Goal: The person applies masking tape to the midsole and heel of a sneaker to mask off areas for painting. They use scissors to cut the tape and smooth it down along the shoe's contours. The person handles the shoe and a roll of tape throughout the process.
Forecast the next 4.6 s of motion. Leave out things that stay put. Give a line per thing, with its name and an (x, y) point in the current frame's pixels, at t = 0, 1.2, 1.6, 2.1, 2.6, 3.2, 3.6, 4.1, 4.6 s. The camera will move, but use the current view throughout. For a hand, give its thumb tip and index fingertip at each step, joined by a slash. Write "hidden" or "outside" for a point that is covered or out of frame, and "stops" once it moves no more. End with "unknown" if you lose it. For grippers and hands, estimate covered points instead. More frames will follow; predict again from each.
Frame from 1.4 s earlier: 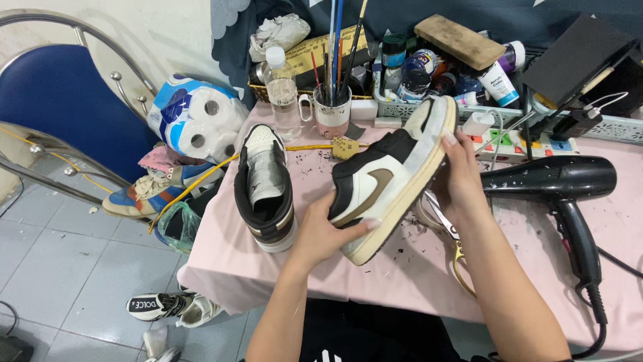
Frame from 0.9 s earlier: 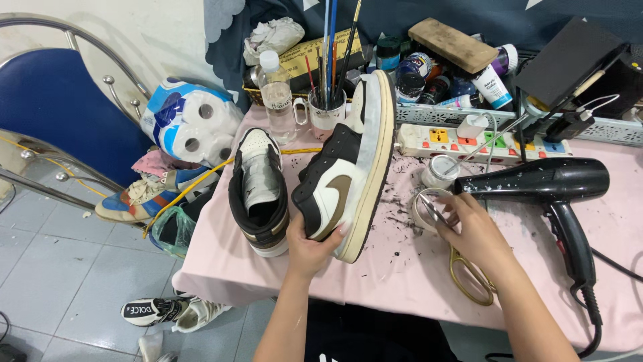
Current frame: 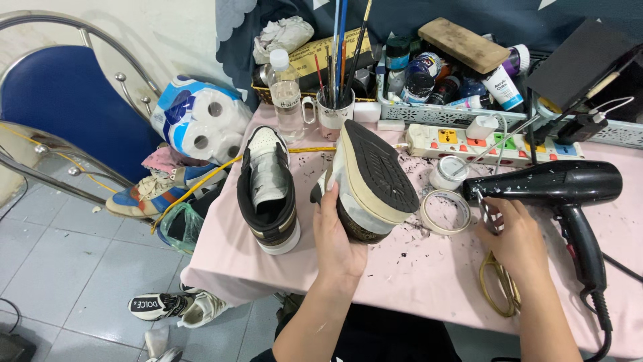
sneaker with brown swoosh and taped cream midsole: (370, 181) (346, 181) (346, 185) (343, 178) stops
roll of masking tape: (445, 212) (440, 211) (434, 214) (425, 219) (417, 208) (431, 217) (440, 202) (431, 187) (433, 195)
gold-handled scissors: (493, 251) (481, 232) stops
left hand: (330, 185)/(342, 171) (339, 205)/(336, 178) (334, 205)/(312, 185) (374, 222)/(374, 193) (391, 216)/(378, 222) (384, 207)/(380, 218) (363, 205)/(365, 217) (332, 208)/(346, 176) (392, 220)/(374, 177)
right hand: (480, 228)/(488, 202) (426, 230)/(432, 216) (454, 230)/(452, 205) (457, 208)/(452, 187) (452, 203)/(450, 189) (470, 214)/(471, 208) (470, 184)/(462, 204) (475, 181)/(449, 170) (473, 177)/(446, 160)

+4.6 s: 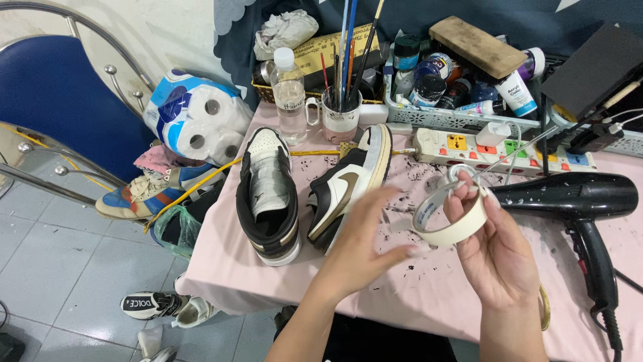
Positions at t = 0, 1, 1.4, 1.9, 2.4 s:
roll of masking tape: (449, 214) (436, 166) (415, 166) (418, 167) (420, 169)
left hand: (407, 243)/(388, 195) (374, 273)/(371, 270) (359, 268)/(344, 263) stops
right hand: (495, 198)/(464, 177) (399, 194)/(411, 157) (380, 194)/(389, 171) (383, 191)/(395, 173) (386, 191)/(395, 192)

